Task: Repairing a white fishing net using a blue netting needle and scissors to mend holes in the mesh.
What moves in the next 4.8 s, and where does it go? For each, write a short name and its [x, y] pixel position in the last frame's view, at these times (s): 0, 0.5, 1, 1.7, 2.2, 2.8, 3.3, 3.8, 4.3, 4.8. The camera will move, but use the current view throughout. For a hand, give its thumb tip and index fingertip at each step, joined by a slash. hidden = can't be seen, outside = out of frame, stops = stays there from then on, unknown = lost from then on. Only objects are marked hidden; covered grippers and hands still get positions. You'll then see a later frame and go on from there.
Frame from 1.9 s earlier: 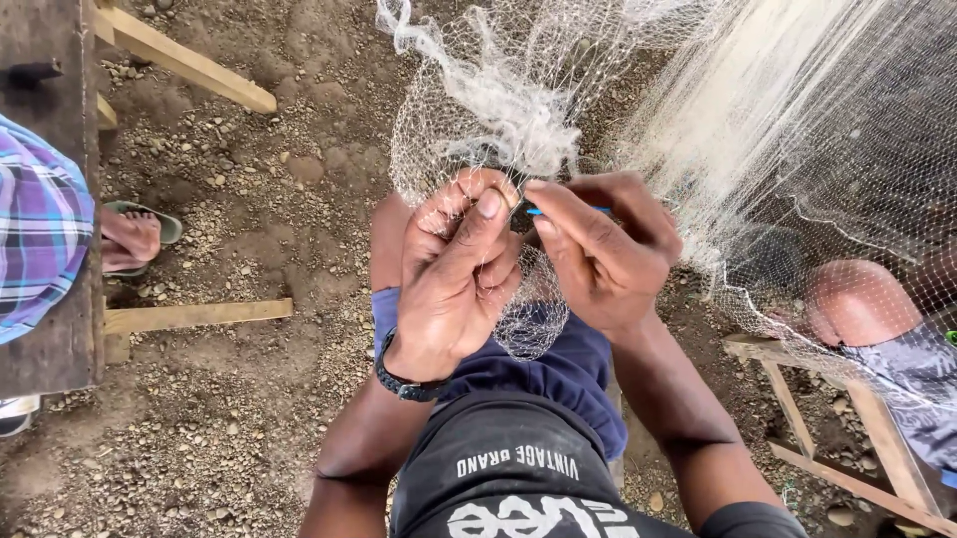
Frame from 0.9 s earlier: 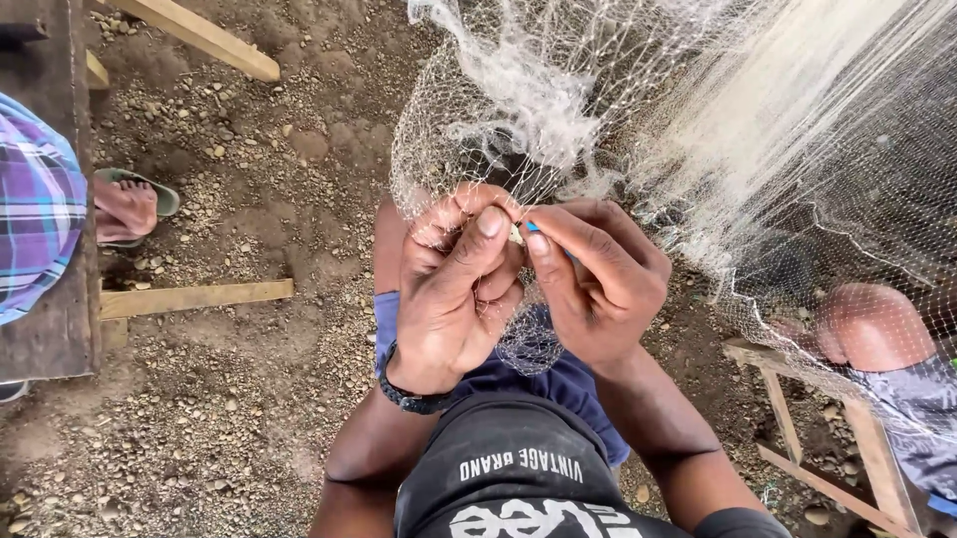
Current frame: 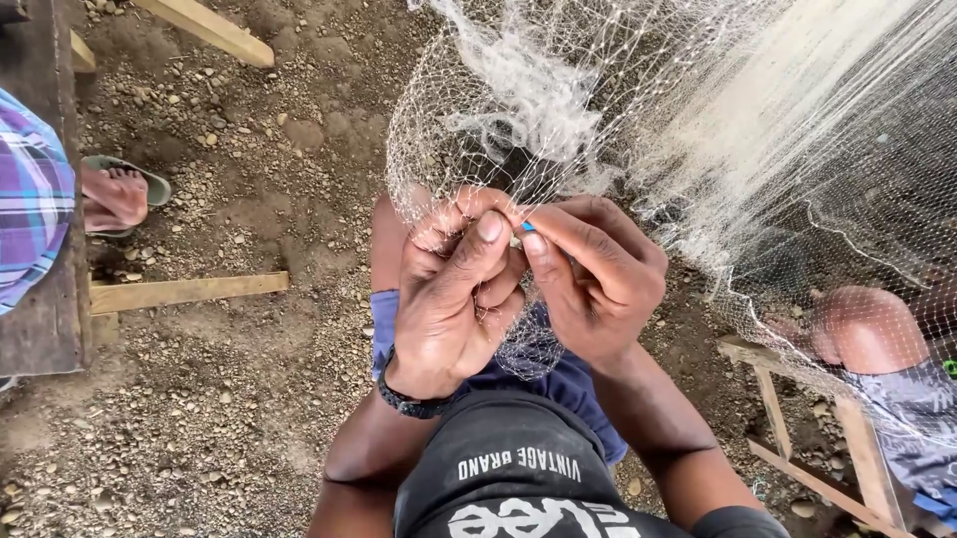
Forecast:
blue netting needle: [532, 227] [526, 225] [519, 219] [517, 219] [514, 221] [522, 223] [515, 222] stops
left hand: [498, 218]/[513, 220] [496, 214]/[511, 216] [492, 211]/[505, 206] [497, 206]/[509, 201] [485, 208]/[501, 210] [486, 213]/[501, 218] [487, 211]/[503, 213] [483, 207]/[499, 212] [483, 206]/[498, 207] [480, 203]/[495, 202]
right hand: [536, 224]/[525, 213] [531, 222]/[521, 212] [526, 216]/[514, 208] [529, 221]/[513, 210] [536, 225]/[513, 212] [537, 223]/[519, 212] [534, 221]/[514, 213] [530, 218]/[512, 205] [527, 216]/[508, 207] [527, 215]/[505, 201]

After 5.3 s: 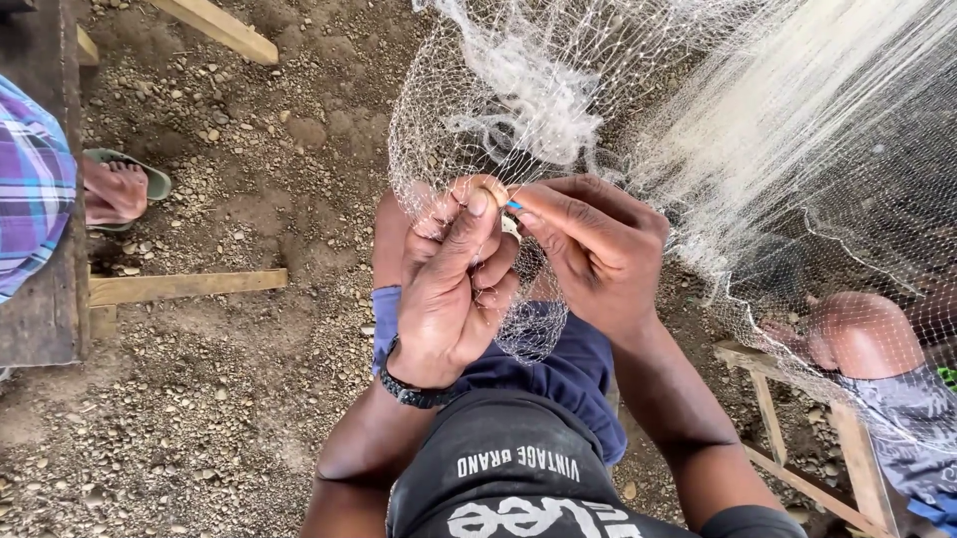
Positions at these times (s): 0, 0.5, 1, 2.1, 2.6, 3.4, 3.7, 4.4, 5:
blue netting needle: [517, 206] [514, 210] [582, 264] [628, 479] outside outside outside stops
white fishing net: [514, 115] [513, 114] [519, 133] [556, 390] [560, 447] [534, 396] [534, 396] [542, 372] [540, 362]
left hand: [485, 198]/[498, 196] [489, 201]/[498, 198] [497, 240]/[513, 239] [524, 449]/[539, 441] [529, 507]/[546, 500] [519, 470]/[508, 463] [517, 463]/[508, 468] [515, 432]/[512, 431] [519, 422]/[514, 413]
right hand: [529, 205]/[510, 192] [531, 209]/[514, 198] [528, 284]/[510, 295] [593, 451]/[581, 448] [571, 507]/[562, 503] [545, 525]/[535, 506] [536, 530]/[527, 521] [528, 526]/[528, 527] [527, 520]/[529, 528]

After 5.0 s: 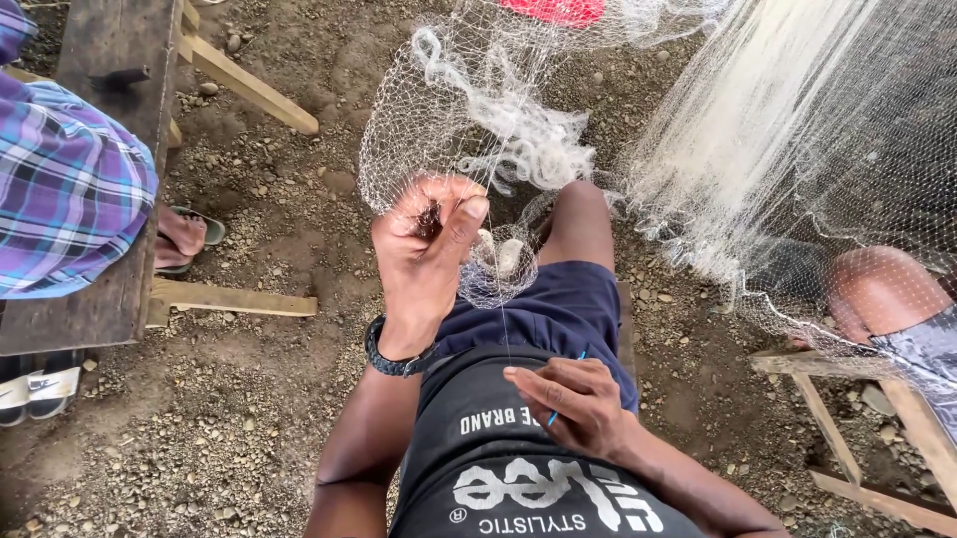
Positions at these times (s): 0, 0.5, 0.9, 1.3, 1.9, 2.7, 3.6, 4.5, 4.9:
blue netting needle: [562, 400] [563, 401] [545, 405] [458, 422] [654, 143] [536, 185] [598, 140] [804, 365] [548, 354]
white fishing net: [487, 138] [481, 139] [479, 143] [508, 142] [495, 133] [482, 137] [468, 146] [478, 141] [490, 141]
left hand: [481, 204]/[475, 196] [433, 202]/[469, 194] [465, 224]/[474, 220] [532, 241]/[527, 226] [511, 195]/[483, 216] [535, 213]/[517, 233] [512, 208]/[485, 238] [507, 206]/[483, 246] [493, 215]/[505, 204]
right hand: [520, 387]/[515, 367] [530, 420]/[515, 363] [540, 430]/[502, 363] [418, 463]/[386, 417] [642, 147]/[625, 138] [544, 206]/[535, 186] [551, 180]/[531, 179] [832, 394]/[772, 365] [535, 333]/[512, 318]

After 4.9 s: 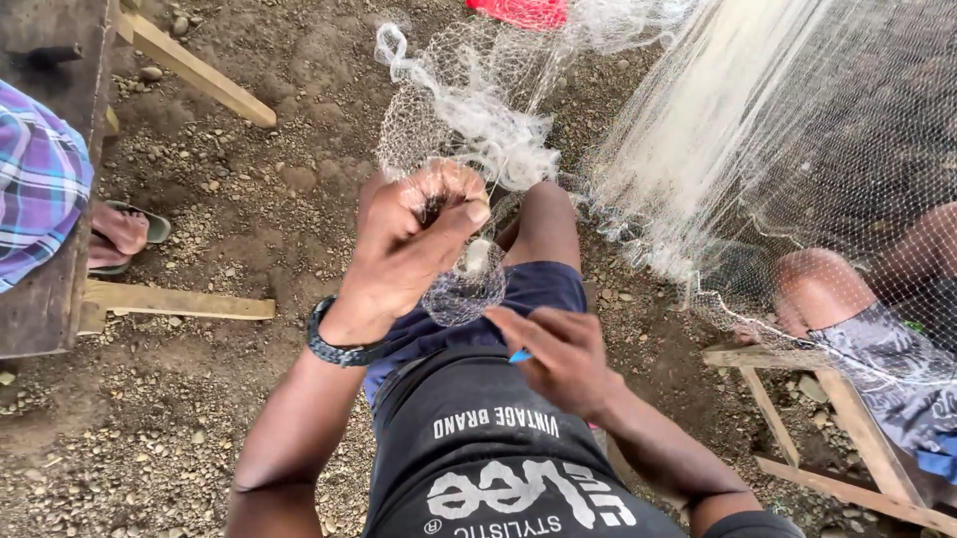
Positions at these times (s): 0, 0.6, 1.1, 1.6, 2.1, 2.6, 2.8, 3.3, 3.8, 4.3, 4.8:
blue netting needle: [526, 353] [516, 381] [578, 261] [473, 249] [775, 302] [699, 270] [590, 374] [533, 197] [663, 231] [666, 192] [766, 76]
white fishing net: [478, 134] [491, 136] [453, 130] [466, 136] [455, 144] [484, 136] [478, 137] [469, 140] [462, 142] [453, 144] [468, 140]
left hand: [480, 211]/[492, 200] [472, 236]/[482, 226] [413, 203]/[428, 184] [430, 222]/[447, 215] [427, 233]/[442, 219] [481, 258]/[474, 234] [479, 237]/[483, 223] [464, 225]/[481, 220] [461, 235]/[477, 219] [458, 241]/[455, 215] [482, 214]/[476, 203]
right hand: [513, 332]/[491, 317] [509, 355]/[481, 343] [592, 257]/[571, 226] [466, 265]/[483, 227] [907, 370]/[861, 362] [682, 279]/[664, 257] [582, 374]/[549, 340] [543, 184]/[546, 161] [639, 222]/[586, 201] [624, 219]/[614, 168] [667, 46]/[675, 55]

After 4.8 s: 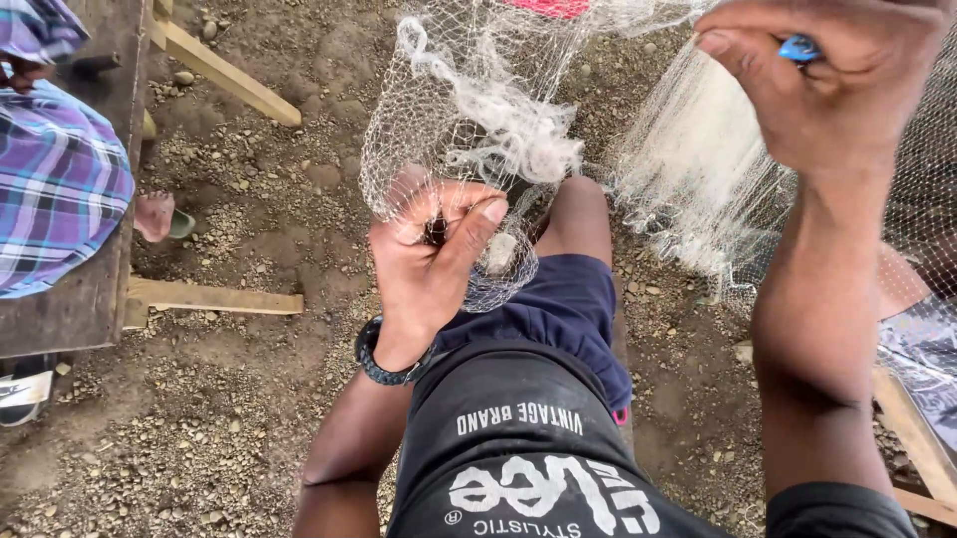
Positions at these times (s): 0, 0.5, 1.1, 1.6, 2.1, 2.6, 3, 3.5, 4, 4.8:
blue netting needle: [800, 49] [744, 227] [548, 287] [508, 224] [691, 403] [613, 285] [614, 390] [775, 308] [587, 164] [531, 183]
white fishing net: [481, 131] [469, 132] [484, 128] [483, 130] [481, 126] [481, 130] [493, 130] [507, 131] [458, 125] [474, 123]
left hand: [497, 207]/[491, 195] [462, 235]/[464, 217] [454, 234]/[457, 235] [463, 224]/[477, 226] [484, 236]/[489, 222] [481, 250]/[470, 224] [457, 221]/[477, 216] [514, 244]/[520, 225] [432, 222]/[430, 206] [474, 233]/[470, 212]
right hand: [690, 22]/[699, 32] [683, 225]/[663, 219] [550, 297]/[542, 269] [519, 218]/[516, 201] [679, 386]/[664, 405] [589, 303]/[590, 271] [584, 372]/[574, 352] [715, 271]/[711, 285] [599, 173]/[571, 161] [545, 195]/[543, 154]

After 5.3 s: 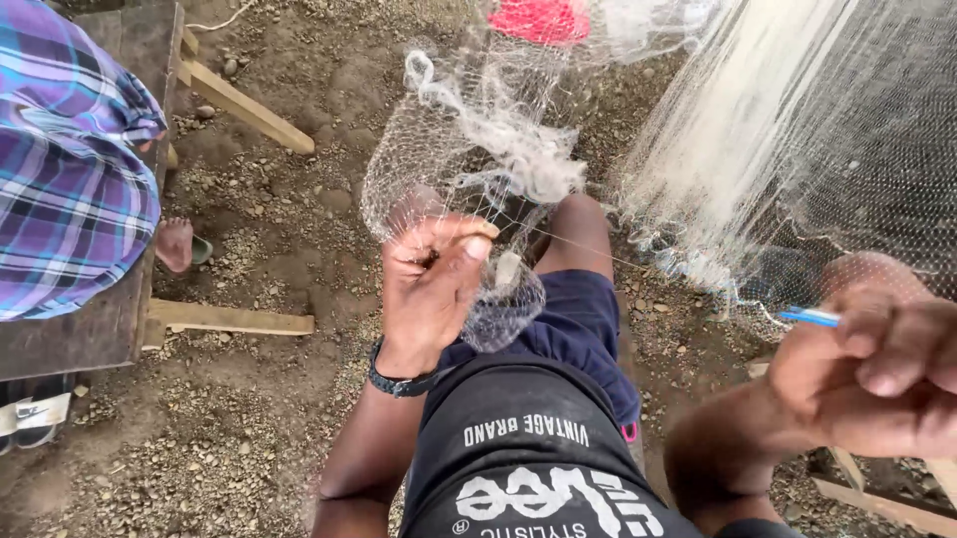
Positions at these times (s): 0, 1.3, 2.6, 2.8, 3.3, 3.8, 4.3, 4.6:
blue netting needle: [819, 318] [605, 256] [576, 386] [583, 386] [559, 399] [563, 395] [502, 410] [569, 212]
white fishing net: [481, 152] [526, 146] [501, 151] [508, 147] [517, 148] [520, 147] [516, 142] [509, 150]
left hand: [477, 247]/[476, 224] [499, 233]/[521, 226] [473, 237]/[487, 224] [506, 245]/[508, 221] [503, 238]/[520, 229] [505, 249]/[520, 235] [513, 257]/[504, 236] [495, 251]/[505, 233]
right hand: outside/[922, 372] [609, 265]/[572, 235] [550, 349]/[536, 341] [559, 352]/[544, 335] [544, 362]/[525, 349] [548, 357]/[527, 344] [523, 408]/[518, 350] [584, 204]/[581, 193]

